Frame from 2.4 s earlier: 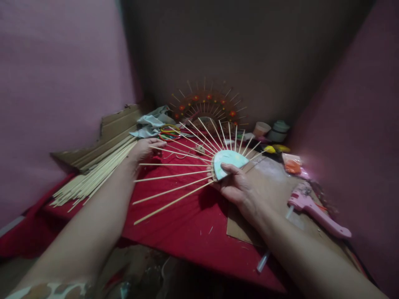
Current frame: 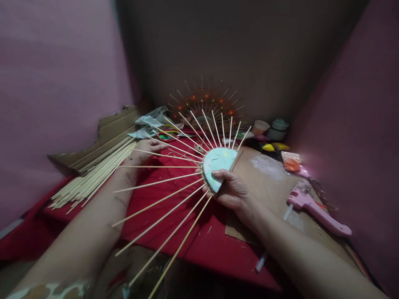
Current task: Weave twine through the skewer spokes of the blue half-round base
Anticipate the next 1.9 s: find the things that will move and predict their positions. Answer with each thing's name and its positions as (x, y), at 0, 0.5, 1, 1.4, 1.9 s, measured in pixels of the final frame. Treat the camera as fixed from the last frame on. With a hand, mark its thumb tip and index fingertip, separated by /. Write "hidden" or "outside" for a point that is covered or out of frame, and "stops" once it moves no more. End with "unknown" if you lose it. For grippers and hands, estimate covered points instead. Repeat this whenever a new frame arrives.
left hand: (170, 147)/(167, 148) (191, 158)/(199, 152) unknown
right hand: (212, 176)/(209, 167) (213, 175)/(211, 166) (212, 177)/(205, 169) (215, 163)/(199, 169) (211, 178)/(207, 164)

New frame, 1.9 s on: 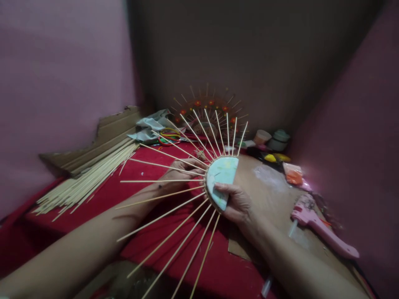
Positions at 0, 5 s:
blue half-round base with skewer spokes: (220, 179) (216, 194)

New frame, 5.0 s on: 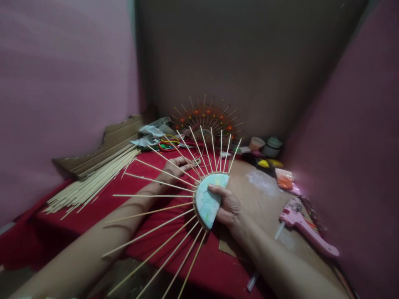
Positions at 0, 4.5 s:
blue half-round base with skewer spokes: (209, 197) (204, 206)

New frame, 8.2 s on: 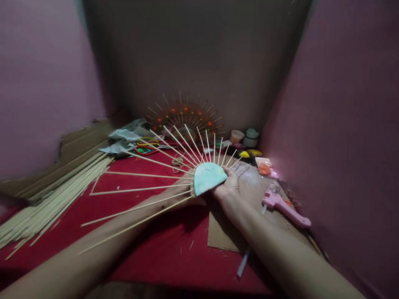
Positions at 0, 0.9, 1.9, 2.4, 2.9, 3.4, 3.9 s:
blue half-round base with skewer spokes: (208, 177) (180, 163) (177, 160) stops
left hand: (206, 191)/(207, 167) (189, 167)/(190, 161) (188, 163)/(188, 165) stops
right hand: (219, 165)/(217, 163) (193, 174)/(193, 163) (195, 174)/(192, 169) (196, 174)/(192, 172) (195, 175)/(193, 171) (197, 175)/(190, 171) (197, 172)/(190, 173)

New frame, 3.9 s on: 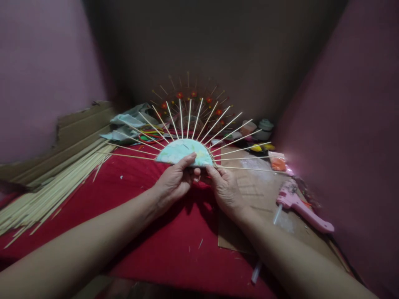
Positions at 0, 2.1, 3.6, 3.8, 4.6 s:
blue half-round base with skewer spokes: (185, 153) (179, 150) (163, 139) (163, 138) (155, 133)
left hand: (198, 156)/(196, 156) (181, 155)/(187, 153) (172, 144)/(171, 141) (170, 145)/(168, 141) (164, 140)/(160, 137)
right hand: (208, 165)/(199, 166) (206, 171)/(206, 176) (235, 157)/(243, 157) (241, 154)/(244, 154) (238, 151)/(244, 157)

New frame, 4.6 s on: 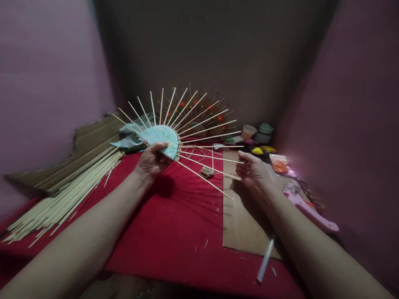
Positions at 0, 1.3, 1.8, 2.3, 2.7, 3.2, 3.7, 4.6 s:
blue half-round base with skewer spokes: (161, 140) (188, 155) (184, 151) (167, 140) (154, 136) (161, 137) (173, 143) (184, 149)
small bundle of tan twine: (207, 172) hidden hidden (206, 175) (206, 175) (207, 174) (207, 175) (213, 190)
left hand: (169, 145)/(166, 143) (195, 160)/(200, 165) (194, 156)/(196, 161) (177, 145)/(176, 145) (164, 139)/(162, 140) (170, 140)/(168, 140) (183, 147)/(183, 147) (193, 150)/(199, 155)

